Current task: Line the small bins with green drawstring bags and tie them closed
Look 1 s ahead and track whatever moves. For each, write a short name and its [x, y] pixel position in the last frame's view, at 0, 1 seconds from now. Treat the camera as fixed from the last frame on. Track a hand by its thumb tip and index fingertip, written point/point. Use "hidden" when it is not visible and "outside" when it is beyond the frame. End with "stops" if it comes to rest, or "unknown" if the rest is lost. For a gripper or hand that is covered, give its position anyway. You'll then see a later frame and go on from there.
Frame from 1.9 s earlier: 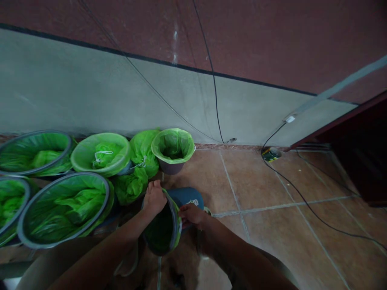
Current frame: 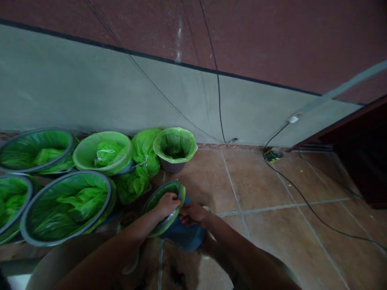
small blue bin with green liner and grey rim: [172, 216] [160, 209]
right hand: [178, 212]/[180, 214] [179, 221]/[181, 219]

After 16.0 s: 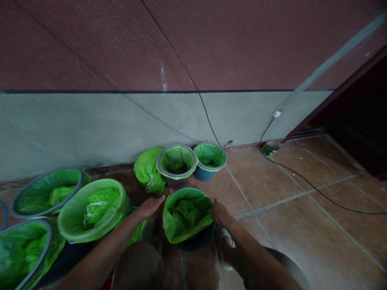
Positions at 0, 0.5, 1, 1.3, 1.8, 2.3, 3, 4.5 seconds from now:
green drawstring bag: [187, 215] [190, 209] [184, 212] [185, 208] [186, 209] [187, 209] [192, 207] [197, 206]
left hand: [164, 200]/[162, 208] [163, 189]/[167, 189] [168, 191]/[166, 196] [165, 185]/[168, 187] unknown
right hand: [211, 212]/[212, 204] [215, 205]/[209, 198] [205, 200]/[205, 200] [210, 190]/[206, 191] unknown

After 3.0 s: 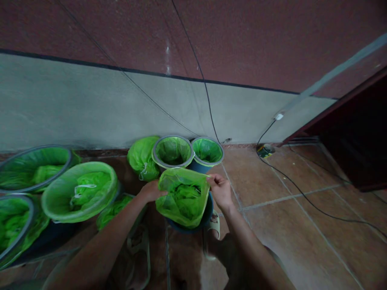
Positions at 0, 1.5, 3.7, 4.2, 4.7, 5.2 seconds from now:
green drawstring bag: [183, 197] [188, 197] [185, 199] [192, 198] [188, 208] [189, 209]
right hand: [209, 177]/[207, 179] [219, 190]/[220, 188] [197, 194]/[196, 195] [220, 198]/[217, 197] [210, 204]/[211, 203] [203, 197]/[206, 195]

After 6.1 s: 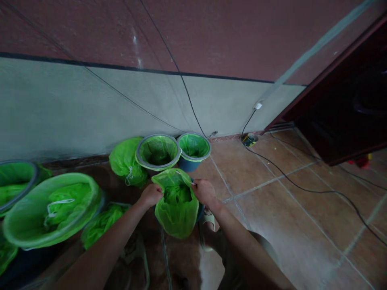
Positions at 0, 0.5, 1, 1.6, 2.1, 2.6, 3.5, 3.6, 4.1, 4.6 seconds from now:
green drawstring bag: [177, 202] [178, 204] [178, 204] [177, 204] [177, 203] [176, 204] [181, 205] [180, 205] [182, 209] [178, 207]
left hand: [160, 196]/[161, 197] [167, 193]/[161, 201] [165, 197]/[162, 202] [163, 193]/[159, 202] [165, 172]/[172, 172] [179, 172]/[185, 167] [186, 183]/[187, 190] [183, 182]/[184, 187] [194, 198]/[191, 203] unknown
right hand: [193, 185]/[193, 189] [192, 187]/[192, 190] [192, 187]/[192, 190] [192, 187]/[192, 190] [194, 170]/[189, 171] [179, 187]/[180, 169] [193, 169]/[193, 165] [193, 170]/[194, 166] [187, 175]/[186, 166] [188, 186]/[185, 182]

